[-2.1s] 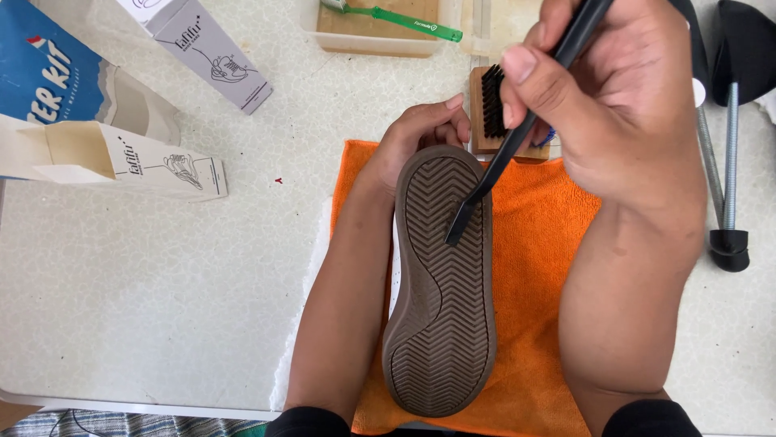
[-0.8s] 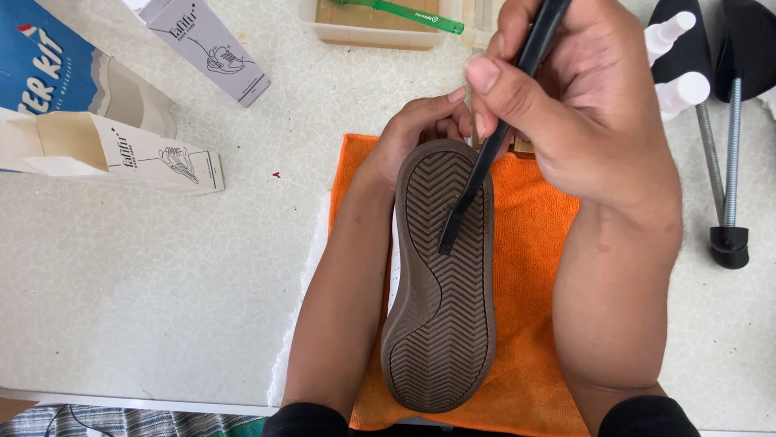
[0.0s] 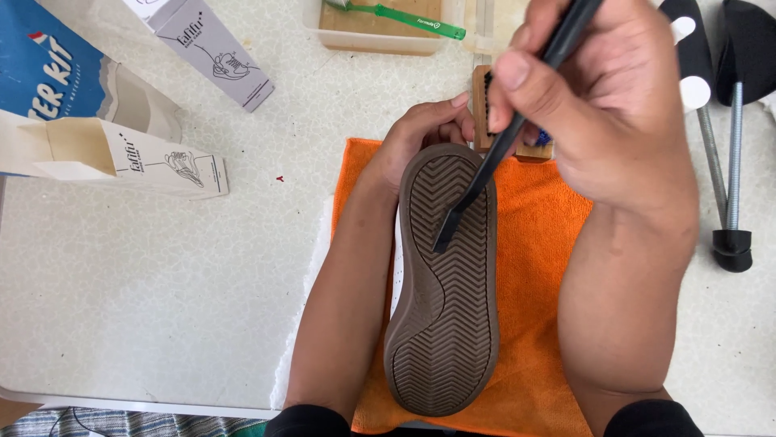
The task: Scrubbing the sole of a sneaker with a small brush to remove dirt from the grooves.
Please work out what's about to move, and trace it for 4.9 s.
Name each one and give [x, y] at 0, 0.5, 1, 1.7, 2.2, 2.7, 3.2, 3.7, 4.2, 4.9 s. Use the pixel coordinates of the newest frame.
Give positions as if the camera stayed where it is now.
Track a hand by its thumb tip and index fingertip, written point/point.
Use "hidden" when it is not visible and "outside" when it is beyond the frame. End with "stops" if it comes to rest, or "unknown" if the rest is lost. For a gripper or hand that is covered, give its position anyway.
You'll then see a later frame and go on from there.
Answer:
black long-handled brush: [512, 131] [493, 138] [517, 130] [575, 112] [589, 96] [490, 175] [559, 158] [536, 209] [550, 169] [507, 209]
white sneaker with brown sole: [446, 278] [447, 277] [449, 278] [449, 279] [461, 283] [438, 274] [445, 277] [443, 280] stops
left hand: [465, 98]/[470, 135] [467, 94]/[473, 138] [464, 96]/[469, 136] [467, 101]/[472, 146] [456, 136]/[492, 155] [421, 95]/[454, 145] [443, 101]/[459, 146] [441, 106]/[454, 149] [448, 109]/[455, 154] [457, 115]/[459, 157]
right hand: [497, 57]/[525, 51] [467, 73]/[493, 64] [494, 70]/[520, 58] [606, 10]/[612, 12] outside/[680, 4] [496, 154]/[522, 187] [572, 108]/[588, 152] [542, 159]/[565, 199] [573, 116]/[588, 138] [480, 167]/[523, 189]

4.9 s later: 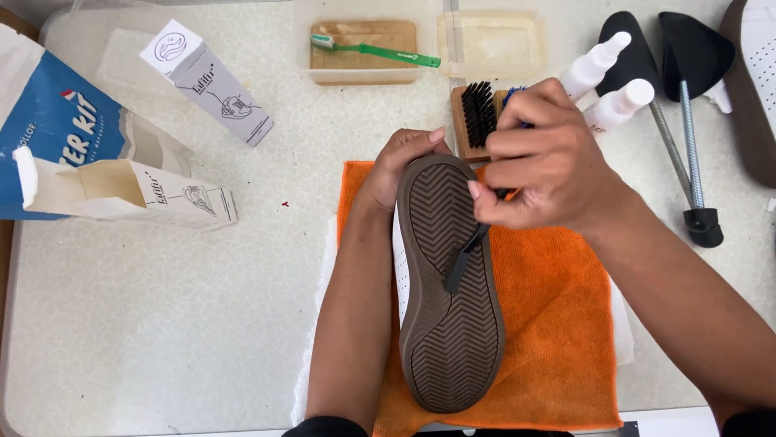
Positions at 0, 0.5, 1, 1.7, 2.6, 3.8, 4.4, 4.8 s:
black long-handled brush: [495, 206] [533, 140] [528, 190] [516, 151] [534, 122] [520, 117] [484, 113] [472, 119]
left hand: [443, 131]/[448, 167] [444, 133]/[440, 172] [446, 137]/[444, 171] [449, 137]/[432, 172] [450, 136]/[422, 168] [456, 138]/[441, 169] [457, 138]/[441, 167] [453, 144]/[437, 168]
right hand: [468, 172]/[506, 187] [523, 95]/[556, 119] [511, 145]/[542, 166] [492, 116]/[531, 138] [531, 71]/[565, 108] [509, 69]/[534, 103] [483, 64]/[526, 88] [466, 71]/[490, 93]

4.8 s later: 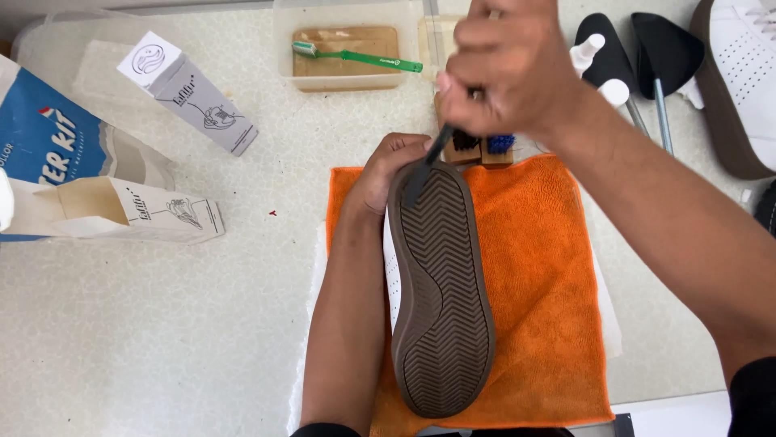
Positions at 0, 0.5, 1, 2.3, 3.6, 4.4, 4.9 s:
black long-handled brush: [455, 119] [455, 131] [491, 110] [516, 163] [505, 142] [522, 170] [519, 167]
left hand: [438, 144]/[423, 169] [440, 142]/[413, 169] [441, 142]/[427, 169] [441, 139]/[419, 171] [444, 141]/[411, 168] [442, 137]/[424, 171] [431, 139]/[440, 169]
right hand: [446, 71]/[472, 92] [450, 80]/[474, 103] [484, 53]/[521, 97] [502, 113]/[545, 144] [499, 89]/[544, 135] [517, 142]/[556, 178] [533, 180]/[541, 72]

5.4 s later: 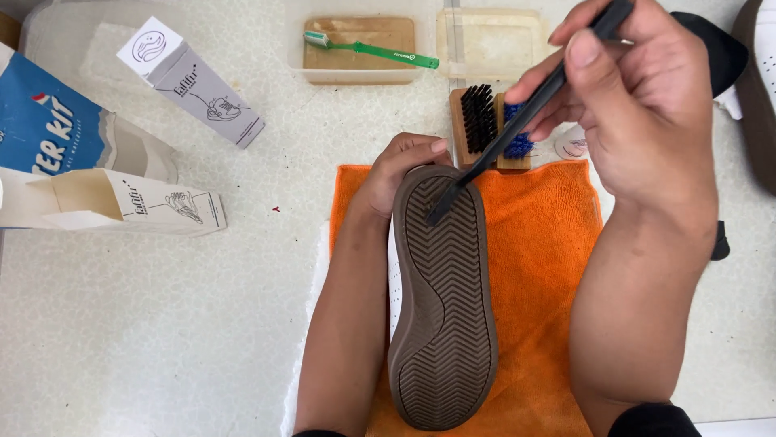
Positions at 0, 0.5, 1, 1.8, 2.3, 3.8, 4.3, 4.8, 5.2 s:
black long-handled brush: [530, 109] [486, 111] [443, 127] [442, 135] [481, 144] [451, 180] [484, 138] [495, 127] [473, 171]
left hand: [446, 143]/[446, 177] [450, 141]/[422, 171] [435, 149]/[425, 170] [431, 149]/[441, 167] [444, 147]/[448, 176] [437, 156]/[438, 174] [443, 142]/[429, 171] [446, 140]/[446, 175] [443, 139]/[443, 171]
right hand: [573, 40]/[559, 43] [470, 72]/[502, 53] [421, 111]/[436, 92] [410, 147]/[431, 115] [449, 174]/[467, 149] [423, 219]/[424, 129] [438, 165]/[469, 64] [468, 112]/[522, 22] [450, 199]/[445, 77]

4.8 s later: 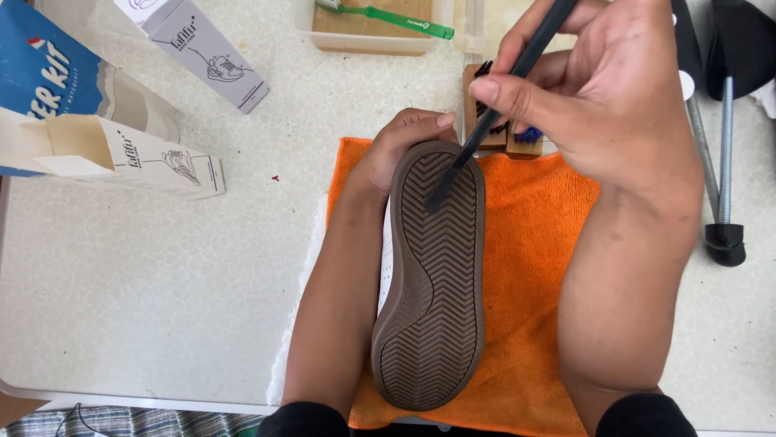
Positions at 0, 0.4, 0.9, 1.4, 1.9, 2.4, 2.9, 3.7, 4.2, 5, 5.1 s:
black long-handled brush: [501, 100] [473, 146] [505, 93] [500, 103] [510, 74] [515, 142] [539, 130] [505, 138] [506, 137] [489, 134] [508, 107]
left hand: [452, 117]/[450, 154] [450, 115]/[447, 149] [449, 118]/[451, 154] [452, 117]/[451, 153] [453, 119]/[423, 147] [451, 116]/[452, 153] [453, 117]/[450, 157] [451, 120]/[452, 154] [452, 120]/[451, 154] [448, 119]/[446, 154] [446, 116]/[441, 154]
right hand: [473, 82]/outside [446, 176]/[450, 40] [476, 90]/outside [469, 99]/outside [497, 36]/outside [484, 146]/[489, 29] [495, 71]/[513, 13] [486, 110]/outside [488, 116]/[496, 32] [467, 114]/[475, 42] [489, 71]/[531, 8]

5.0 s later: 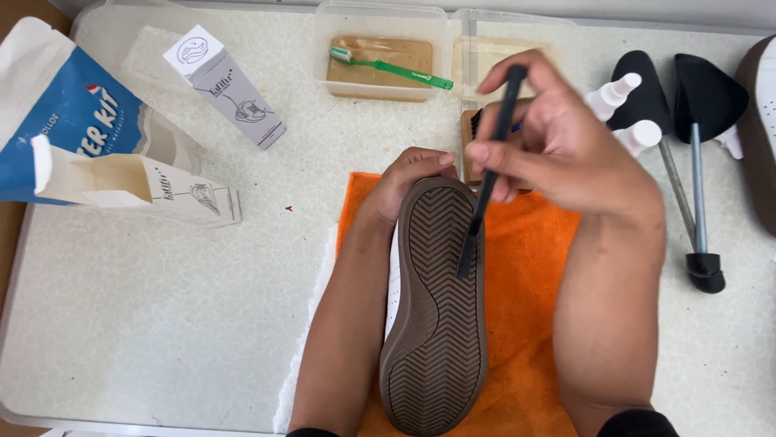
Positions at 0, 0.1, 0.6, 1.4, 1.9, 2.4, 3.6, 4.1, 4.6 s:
black long-handled brush: [491, 171] [507, 149] [485, 162] [487, 161] [476, 165] [469, 167] [496, 166] [485, 157] [477, 161]
white sneaker with brown sole: [436, 305] [436, 303] [435, 300] [432, 301] [430, 294] [429, 281] [440, 295] stops
left hand: [452, 156]/[450, 187] [450, 154]/[445, 187] [449, 151]/[438, 184] [446, 153]/[436, 185] [443, 153]/[439, 182] [442, 147]/[442, 171] [437, 153]/[432, 183] [434, 153]/[428, 182] [428, 152]/[440, 178]
right hand: [472, 154]/[478, 96] [491, 120]/[524, 71] [462, 136]/[487, 91] [458, 136]/[486, 89] [460, 125]/[472, 135] [461, 136]/[466, 154] [489, 142]/[489, 115] [480, 120]/[484, 127] [468, 135]/[477, 73]

